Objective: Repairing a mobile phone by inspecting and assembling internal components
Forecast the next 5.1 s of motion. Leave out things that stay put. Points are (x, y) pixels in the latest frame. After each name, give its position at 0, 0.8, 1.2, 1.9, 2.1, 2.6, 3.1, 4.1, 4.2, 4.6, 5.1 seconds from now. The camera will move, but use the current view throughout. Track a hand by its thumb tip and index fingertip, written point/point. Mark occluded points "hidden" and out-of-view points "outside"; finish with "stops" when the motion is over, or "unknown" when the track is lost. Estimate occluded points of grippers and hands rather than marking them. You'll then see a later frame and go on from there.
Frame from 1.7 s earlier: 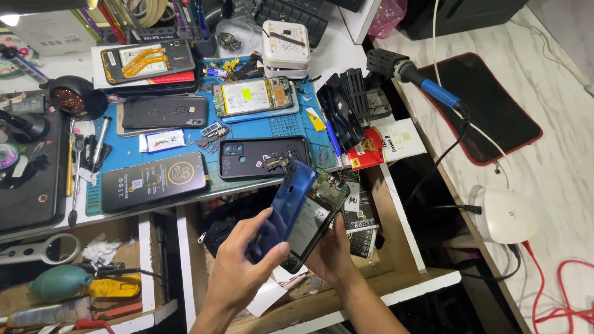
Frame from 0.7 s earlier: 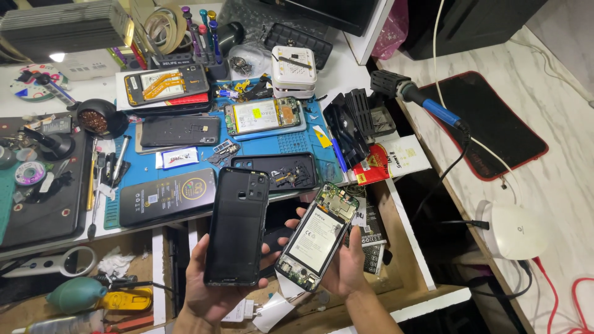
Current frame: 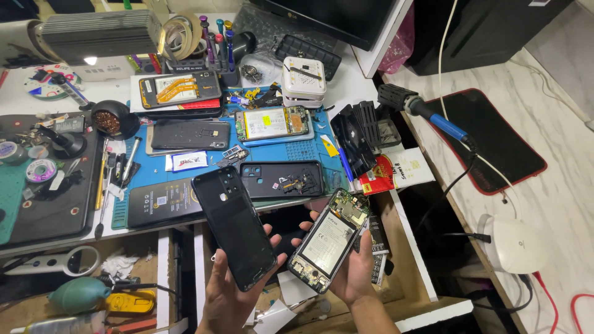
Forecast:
blue phone back cover: (234, 227) (237, 229) (240, 229) (247, 230) (244, 232) (276, 230) (323, 237) (324, 242) (325, 241) (324, 242) (331, 232)
left hand: (219, 250)/(254, 226) (237, 253)/(248, 225) (241, 255)/(250, 227) (245, 255)/(255, 230) (238, 254)/(256, 231) (282, 261)/(266, 226) (324, 269)/(301, 231) (321, 272)/(304, 237) (322, 272)/(305, 238) (321, 271)/(303, 237) (307, 280)/(285, 233)
right hand: (368, 232)/(313, 214) (363, 230)/(311, 216) (361, 232)/(310, 216) (352, 236)/(306, 220) (353, 236)/(305, 219) (359, 234)/(305, 220) (356, 245)/(300, 224) (327, 254)/(310, 218) (327, 253)/(311, 218) (320, 249)/(308, 217) (326, 240)/(320, 208)

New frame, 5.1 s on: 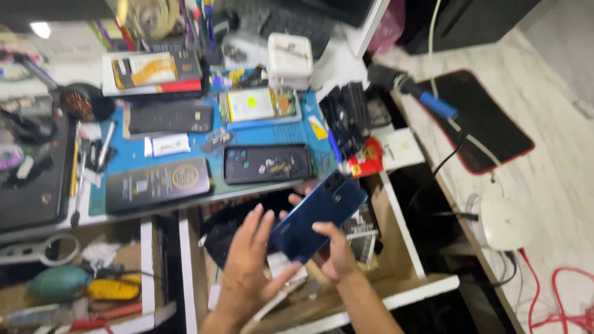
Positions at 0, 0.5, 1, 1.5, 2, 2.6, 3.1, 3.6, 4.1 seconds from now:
blue phone back cover: (318, 217) (353, 211) (351, 216) (351, 217) (354, 219) (366, 221) (364, 220) (369, 220) (378, 222)
opened smartphone body: (318, 217) (353, 211) (351, 216) (351, 217) (354, 219) (366, 221) (364, 220) (369, 220) (378, 222)
clear protective film with orange tab: hidden hidden hidden (260, 261) (258, 242) (255, 231) stops
white backing paper: hidden (262, 301) (274, 294) (245, 273) (235, 249) (250, 262) (246, 253) (243, 245) (216, 246)
white paper square: (280, 264) (280, 264) (280, 264) (272, 247) (271, 269) (271, 269) (264, 276) (245, 246) (230, 222)
left hand: (295, 265)/(271, 219) outside (262, 306)/(268, 304) (220, 277)/(226, 281) (214, 257)/(213, 261) (252, 258)/(251, 248) (236, 288)/(254, 270) (223, 250)/(230, 239) (277, 324)/(274, 322)
right hand: (313, 224)/(307, 193) (346, 216)/(344, 186) (344, 220)/(344, 195) (347, 221)/(344, 196) (350, 222)/(347, 197) (363, 225)/(359, 196) (364, 225)/(358, 197) (368, 224)/(364, 195) (375, 227)/(376, 197)

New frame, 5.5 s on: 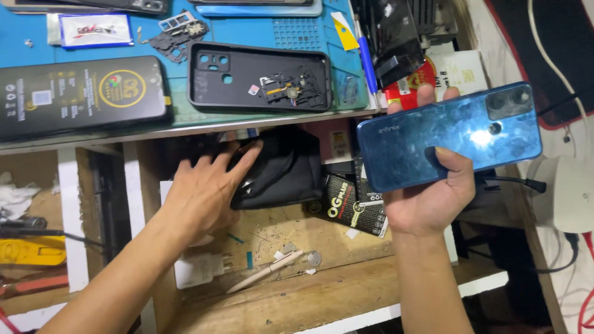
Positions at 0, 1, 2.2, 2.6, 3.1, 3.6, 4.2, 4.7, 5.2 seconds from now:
blue phone back cover: (449, 136) (451, 143) (448, 146) (432, 132) (431, 134) (438, 124) (443, 138) stops
opened smartphone body: (449, 136) (451, 143) (448, 146) (432, 132) (431, 134) (438, 124) (443, 138) stops
black zippered pouch: (269, 172) (250, 184) stops
beige pen: (265, 271) (265, 271) (265, 271) (265, 271) (265, 271) (265, 271) (301, 259) (252, 259) (252, 259)
left hand: (234, 217)/(259, 144) (235, 241)/(243, 241) (265, 245)/(239, 248) (243, 105)/(230, 108) (234, 67)/(236, 85) (213, 266)/(193, 274) (284, 277)/(283, 254) (294, 265)/(302, 264) (306, 264)/(308, 269)
right hand: (442, 148)/(451, 93) (441, 155)/(449, 99) (446, 154)/(441, 99) (431, 137)/(424, 103) (418, 142)/(415, 110) (440, 135)/(437, 90) (438, 153)/(443, 103) (442, 155)/(444, 103) (444, 157)/(446, 106)

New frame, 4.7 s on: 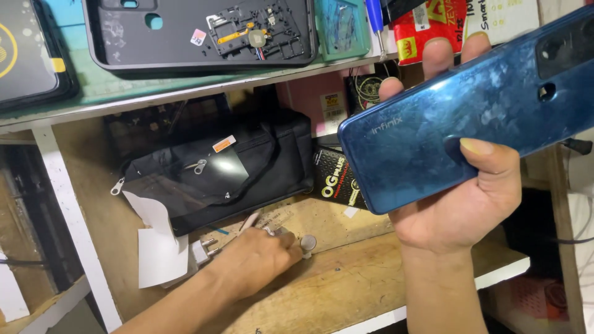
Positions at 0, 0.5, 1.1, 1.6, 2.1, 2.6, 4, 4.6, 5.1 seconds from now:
blue phone back cover: (473, 113) (475, 114) (476, 115) (475, 123) (474, 134) (467, 131) (459, 135) (465, 141) (465, 136)
opened smartphone body: (473, 113) (475, 114) (476, 115) (475, 123) (474, 134) (467, 131) (459, 135) (465, 141) (465, 136)
black zippered pouch: (218, 172) (218, 172) (218, 172) (218, 172) (218, 172) (218, 172) (211, 151) (203, 164) (203, 164)
clear protective film with orange tab: (206, 173) (206, 173) (206, 173) (206, 173) (206, 173) (206, 173) (133, 172) (84, 210) (84, 210)
white backing paper: (150, 212) (150, 212) (150, 212) (150, 212) (150, 212) (150, 212) (150, 212) (150, 212) (128, 214)
white paper square: (162, 257) (162, 257) (162, 257) (162, 257) (162, 257) (162, 257) (162, 257) (162, 257) (143, 247)
beige pen: (248, 223) (248, 223) (248, 223) (248, 223) (248, 223) (248, 223) (248, 223) (247, 192) (234, 218)
left hand: (282, 254)/(292, 251) (296, 249)/(299, 255) (258, 254)/(234, 265) (221, 251)/(165, 270) (180, 24)/(161, 42) (92, 33)/(96, 10) (215, 216)/(244, 168) (205, 220)/(222, 210) (192, 250)/(224, 229)
right hand: (474, 141)/(476, 53) (476, 144)/(479, 57) (474, 145)/(478, 55) (470, 150)/(468, 56) (470, 159)/(458, 61) (465, 158)/(453, 61) (447, 166)/(446, 63) (451, 173)/(452, 69) (455, 172)/(454, 69)

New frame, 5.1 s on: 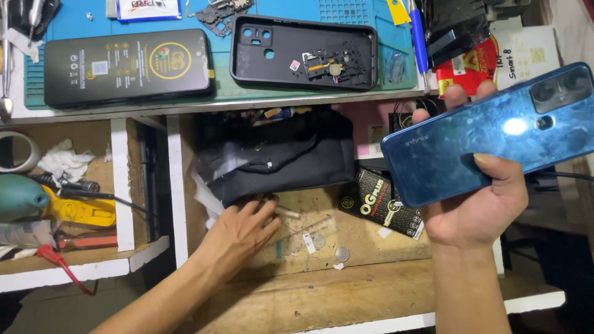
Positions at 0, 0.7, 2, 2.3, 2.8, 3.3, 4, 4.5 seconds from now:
blue phone back cover: (492, 134) (483, 131) (493, 131) (492, 132) (491, 131) (489, 130) (433, 151) (325, 188)
opened smartphone body: (492, 134) (483, 131) (493, 131) (492, 132) (491, 131) (489, 130) (433, 151) (325, 188)
white paper square: (213, 218) (213, 206) (213, 206) (213, 206) (213, 206) (213, 206) (213, 206) hidden
clear plastic ruler: (302, 236) (300, 231) (300, 226) (299, 225) (302, 211) (298, 234) (292, 275) hidden
left hand: (245, 233)/(274, 220) (239, 251)/(270, 248) (256, 243)/(261, 240) (245, 235)/(257, 231) (244, 228)/(240, 234) (257, 264)/(264, 263) (270, 239)/(246, 244) (276, 213)/(276, 208)
right hand: (483, 154)/(485, 90) (474, 151)/(479, 88) (481, 151)/(482, 88) (483, 150)/(483, 87) (480, 150)/(480, 89) (476, 149)/(478, 87) (421, 165)/(408, 102) (333, 201)/(292, 165)

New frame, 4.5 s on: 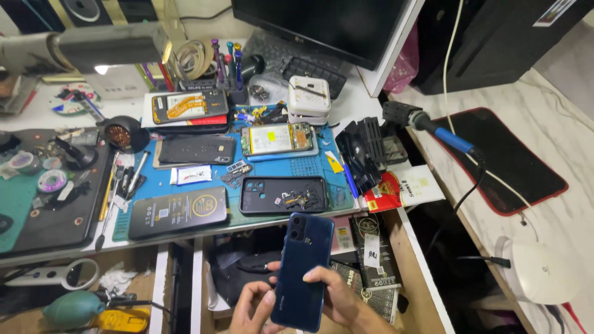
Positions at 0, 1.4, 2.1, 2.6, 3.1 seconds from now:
blue phone back cover: (303, 271) (352, 217) hidden hidden hidden
opened smartphone body: (303, 271) (352, 217) (286, 171) (268, 189) (265, 192)
left hand: (272, 295)/(272, 292) (312, 278)/(321, 279) (321, 290)/(324, 291) (321, 295)/(324, 295) (321, 298)/(323, 296)
right hand: (304, 275)/(280, 257) (362, 222)/(328, 202) (301, 195)/(286, 158) (275, 210)/(264, 175) (271, 212)/(258, 179)

